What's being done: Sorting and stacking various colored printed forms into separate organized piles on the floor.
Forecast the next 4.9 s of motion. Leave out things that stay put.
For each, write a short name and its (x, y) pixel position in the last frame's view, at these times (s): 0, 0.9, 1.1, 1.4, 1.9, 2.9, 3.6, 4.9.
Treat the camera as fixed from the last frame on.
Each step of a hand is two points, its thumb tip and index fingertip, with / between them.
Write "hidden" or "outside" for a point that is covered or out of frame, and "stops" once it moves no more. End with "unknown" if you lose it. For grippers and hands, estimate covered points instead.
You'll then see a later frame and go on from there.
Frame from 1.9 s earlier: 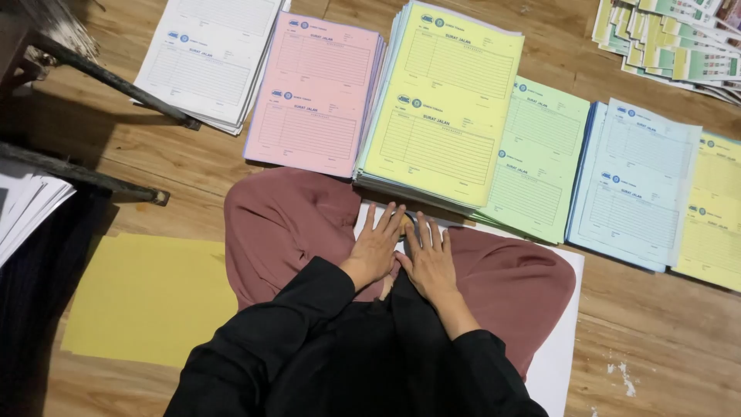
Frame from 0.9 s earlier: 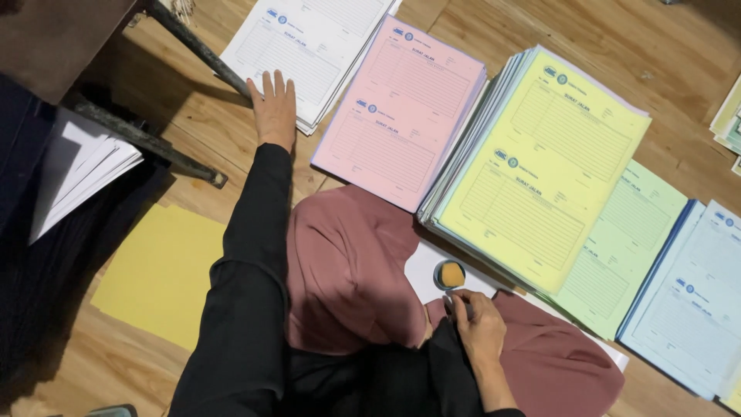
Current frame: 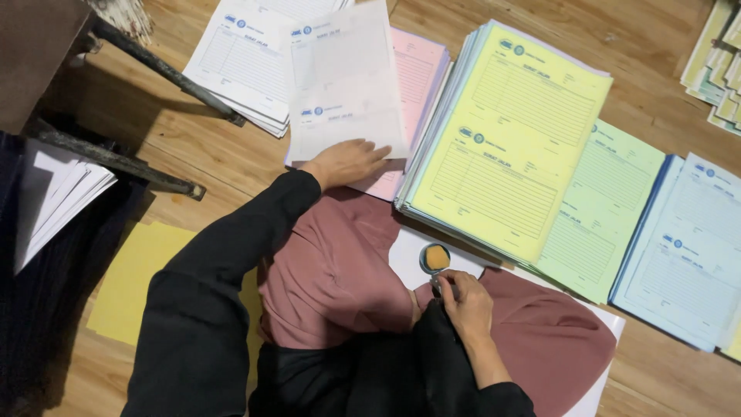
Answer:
white printed form: (345, 83) (345, 99) (370, 85) (494, 87) (526, 136) (505, 131) stops
pink printed form: (415, 98) (399, 119) (389, 97) (502, 97) (459, 109) (443, 103) (443, 103) hidden
yellow printed form: outside outside outside outside outside outside outside (615, 210)
blue printed form: (692, 249) (692, 249) (692, 249) (692, 249) (692, 249) (692, 249) (662, 239) (567, 142)
left hand: (374, 160)/(381, 159) (347, 162)/(340, 160) (332, 119)/(326, 106) (506, 156)/(541, 151) (511, 239)/(531, 236) (502, 235)/(523, 228) (510, 234)/(524, 232) (393, 141)/(408, 109)
right hand: (441, 279)/(443, 278) (444, 281)/(444, 280) (444, 282)/(445, 281) (447, 284)/(447, 281) (520, 293)/(522, 288) outside (649, 334)/(660, 315) (521, 256)/(525, 246)

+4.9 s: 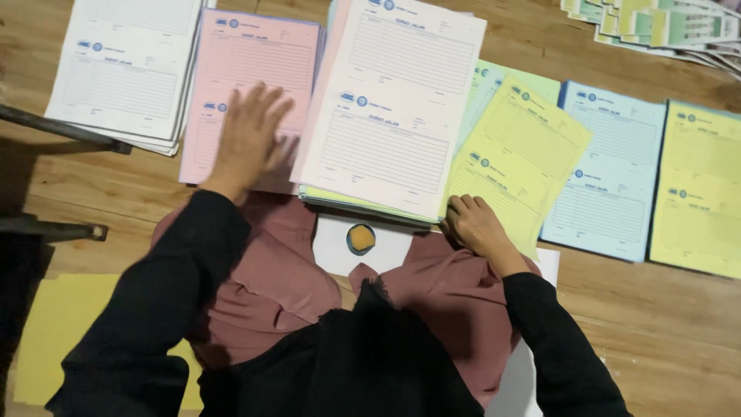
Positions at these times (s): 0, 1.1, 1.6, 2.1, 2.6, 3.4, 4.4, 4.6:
yellow printed form: (519, 162) (520, 150) (541, 143) (510, 49) (403, 106) (479, 29) hidden hidden
blue printed form: (480, 98) (513, 100) (512, 109) (499, 10) (341, 75) hidden hidden hidden
green printed form: (535, 83) (488, 196) (508, 194) (523, 66) hidden hidden hidden hidden
white printed form: (127, 58) (157, 57) (254, 77) (247, 112) (245, 106) (405, 89) stops
pink printed form: (255, 93) (255, 93) (255, 93) (255, 93) (309, 115) (450, 54) hidden hidden
yellow printed form: (700, 191) (700, 191) (700, 191) (700, 191) (700, 191) (700, 191) (722, 196) outside
left hand: (288, 136)/(292, 100) (141, 98)/(134, 98) (280, 168)/(283, 165) (275, 185)/(282, 179) (269, 175)/(264, 171) (427, 188)/(454, 170) (418, 192)/(445, 174) (419, 188)/(445, 172)
right hand: (450, 223)/(453, 212) (487, 211)/(494, 213) (526, 201)/(534, 218) (459, 105)/(439, 93) (336, 179)/(326, 167) (585, 209)/(588, 194) (730, 267)/(734, 265) outside/(740, 222)

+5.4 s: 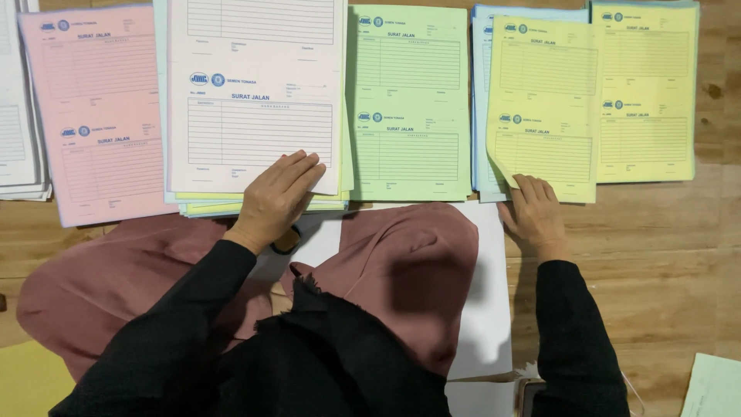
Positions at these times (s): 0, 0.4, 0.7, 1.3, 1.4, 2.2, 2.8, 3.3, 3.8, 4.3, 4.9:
yellow printed form: (544, 107) (535, 92) (439, 106) (412, 122) (421, 120) (427, 87) (443, 61) (236, 21) (225, 95) (289, 182) hidden
blue printed form: (484, 116) (512, 101) (429, 24) hidden hidden hidden hidden outside (340, 49) hidden hidden
green printed form: (410, 102) (410, 102) (410, 102) (410, 102) (410, 102) (412, 154) (437, 135) outside (328, 103) hidden hidden
white printed form: outside outside outside outside (1, 94) outside (114, 121) (110, 123) (63, 78) (226, 18) (260, 61)
pink printed form: (98, 116) (98, 116) (98, 116) (98, 116) (98, 116) (98, 116) (98, 116) (98, 116) (87, 90) (303, 108) hidden
left hand: (312, 179)/(324, 164) (311, 178)/(320, 165) (311, 187)/(320, 164) (40, 166)/(21, 132) (47, 173)/(21, 133) outside (177, 191)/(181, 183) (173, 200)/(164, 199) (38, 152)/(13, 139) (282, 144)/(299, 118) (279, 258)/(286, 229)
right hand: (500, 199)/(515, 190) (531, 136)/(531, 125) (394, 174)/(395, 170) (385, 196)/(386, 179) (387, 196)/(390, 173) (417, 158)/(429, 158) (475, 134)/(478, 145) (187, 130)/(163, 110) (206, 201)/(190, 181) (290, 266)/(279, 253) (303, 247)/(296, 221)

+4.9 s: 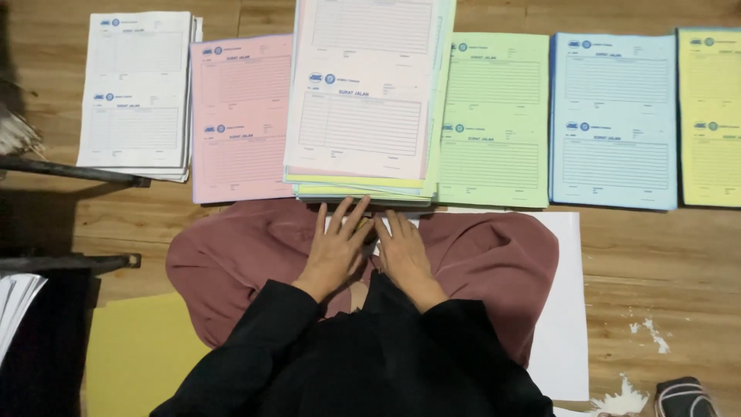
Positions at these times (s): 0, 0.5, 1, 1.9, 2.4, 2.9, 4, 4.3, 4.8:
yellow printed form: (712, 118) (712, 118) (712, 118) (712, 118) outside outside outside outside (721, 107)
left hand: (360, 248)/(372, 221) (370, 268)/(364, 230) (375, 267)/(373, 233) (418, 274)/(422, 250) stops
right hand: (381, 243)/(378, 218) (378, 259)/(377, 226) (383, 255)/(386, 225) (705, 215)/(706, 213) (722, 217)/(738, 190) outside (728, 213)/(727, 204) outside (649, 159)/(653, 169)

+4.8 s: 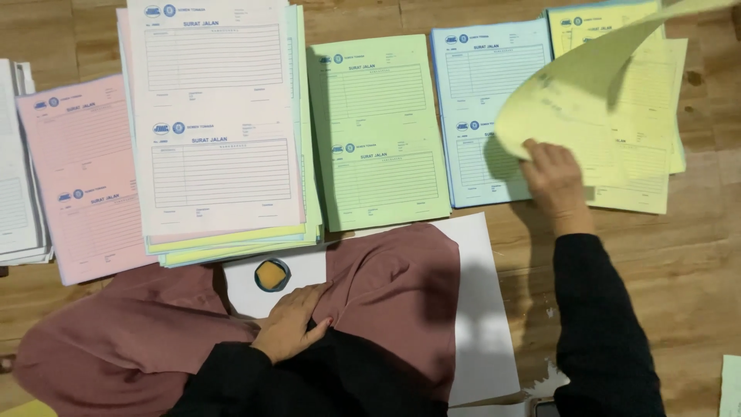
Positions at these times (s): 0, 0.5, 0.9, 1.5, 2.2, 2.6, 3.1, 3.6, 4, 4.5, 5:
yellow printed form: (579, 98) (512, 139) (458, 49) (381, 133) (397, 106) (401, 108) (382, 110) (399, 85) (227, 50) (183, 152) hidden
blue printed form: (486, 110) (451, 142) (495, 87) hidden hidden hidden hidden hidden hidden hidden hidden
green printed form: (380, 132) (380, 132) (380, 132) (390, 150) (402, 172) (402, 168) (386, 165) (388, 125) (261, 18) (239, 104) hidden
white printed form: outside outside outside outside (7, 153) outside (112, 163) (101, 182) (104, 178) (27, 99) (227, 117)
pink printed form: (81, 180) (81, 180) (81, 180) (81, 180) (81, 180) (81, 180) (81, 180) (131, 140) (160, 196) (39, 126) (123, 126)
left hand: (327, 321)/(326, 282) (325, 325)/(323, 286) (323, 330)/(318, 292) (86, 268)/(81, 256) (18, 227)/(22, 227) outside (170, 260)/(159, 237) (140, 252)/(141, 243) (137, 241)/(128, 242) (67, 156)/outside (277, 216)/(283, 188)
right hand: (528, 156)/(533, 166) (507, 213)/(502, 205) (499, 131)/(516, 95) (362, 225)/(371, 206) (408, 187)/(423, 185) (408, 185)/(425, 183) (396, 191)/(411, 187) (425, 158)/(440, 165) (188, 160)/(168, 143) (166, 268)/(155, 228) (527, 187)/(534, 179)

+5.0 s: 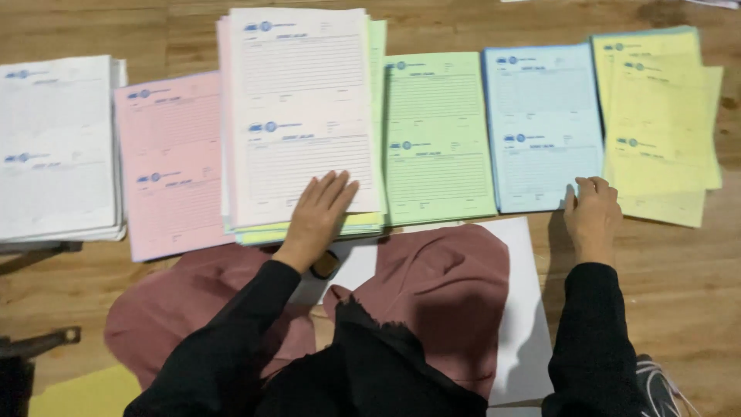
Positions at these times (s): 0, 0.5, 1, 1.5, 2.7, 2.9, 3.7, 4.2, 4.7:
yellow printed form: (658, 139) (646, 121) (593, 115) (569, 119) (447, 153) (448, 149) (438, 134) (434, 123) (451, 118)
blue printed form: (544, 127) (544, 127) (544, 127) (505, 123) (412, 94) (421, 92) hidden hidden (455, 149)
green printed form: (438, 137) (438, 137) (438, 137) (438, 137) (438, 137) (430, 195) (438, 190) (438, 182) (454, 174)
white printed form: (56, 148) (56, 148) (56, 148) (56, 148) (85, 145) (92, 144) (88, 155) (72, 147) (150, 160)
left hand: (344, 209)/(354, 181) (340, 203)/(354, 174) (343, 194)/(355, 173) (337, 196)/(349, 176) (87, 216)/(73, 188) (88, 221)/(81, 201) (91, 210)/(88, 213) (63, 198)/(61, 199) (211, 217)/(206, 200)
right hand: (573, 191)/(579, 183) (648, 186)/(647, 181) (521, 173)/(521, 172) (548, 173)/(547, 167) (414, 213)/(419, 209) (422, 210)/(434, 205) (437, 196)/(442, 197) (443, 188)/(446, 193) (471, 181)/(474, 193)

